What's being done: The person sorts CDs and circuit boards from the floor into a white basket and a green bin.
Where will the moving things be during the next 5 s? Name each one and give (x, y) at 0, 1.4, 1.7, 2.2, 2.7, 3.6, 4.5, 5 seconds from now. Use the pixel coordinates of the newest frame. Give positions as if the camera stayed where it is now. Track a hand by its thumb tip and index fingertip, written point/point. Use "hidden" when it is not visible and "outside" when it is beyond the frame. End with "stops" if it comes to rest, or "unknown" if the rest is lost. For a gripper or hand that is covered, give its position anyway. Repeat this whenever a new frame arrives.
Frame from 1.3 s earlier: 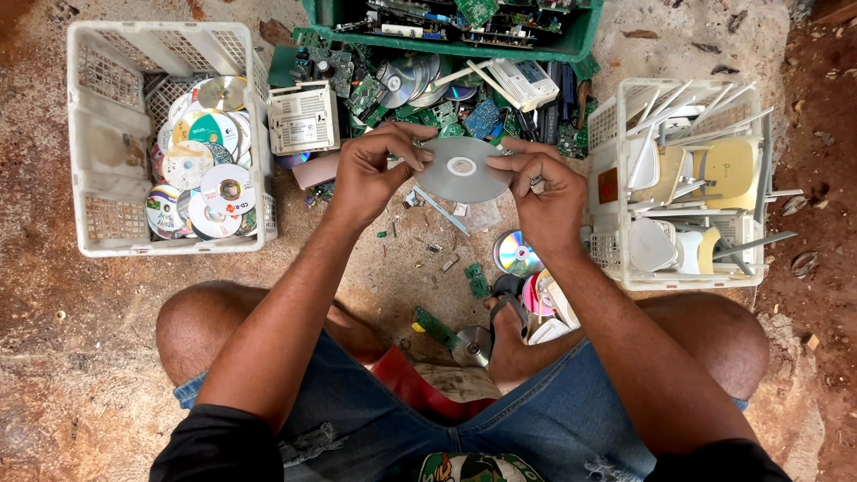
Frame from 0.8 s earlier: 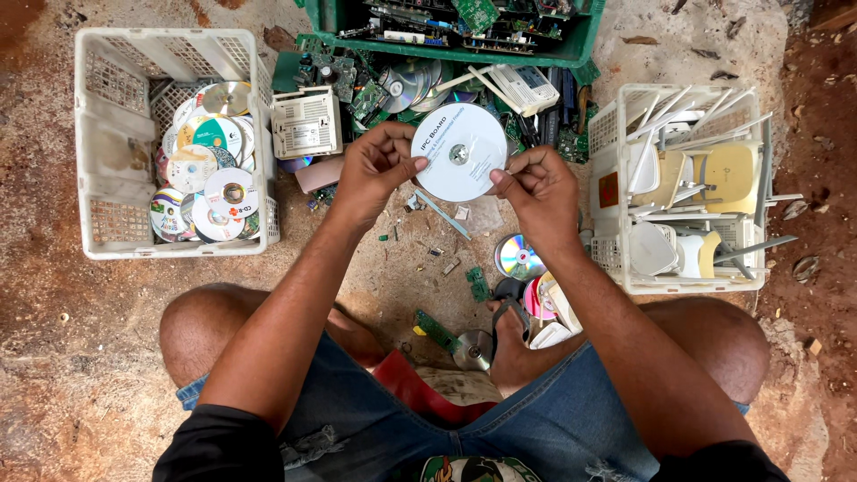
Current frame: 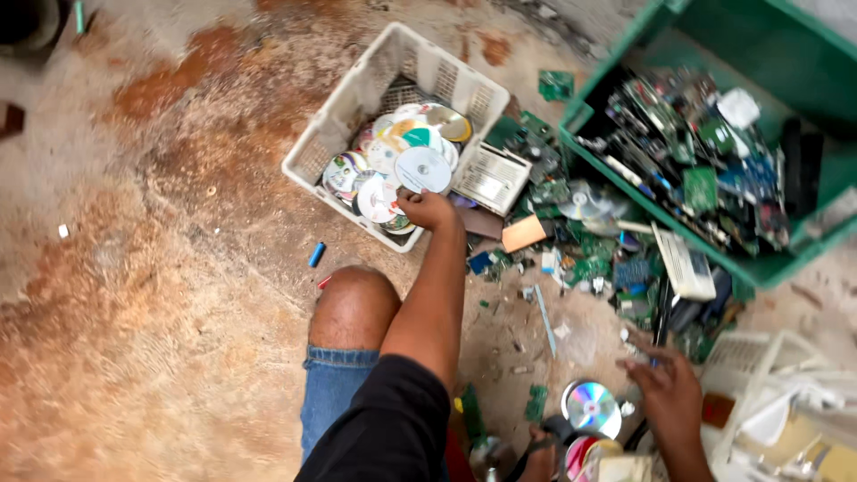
CD with light blue picture label: (592, 410) (592, 410) (597, 397) (612, 389) (677, 349) (701, 337) (701, 333) (724, 339)
left hand: (422, 193)/(415, 193) (603, 283)/(596, 281) (603, 256)/(595, 256) (604, 251)/(596, 251) (622, 334)/(630, 337) (635, 299)/(664, 280) (635, 299)/(660, 280) (648, 306)/(670, 312)
right hand: (630, 362)/(644, 357) (570, 406)/(605, 382) (570, 405)/(607, 388) (631, 384)/(632, 388) (674, 364)/(682, 359) (686, 349)/(696, 338) (688, 347)/(706, 344) (685, 344)/(694, 345)

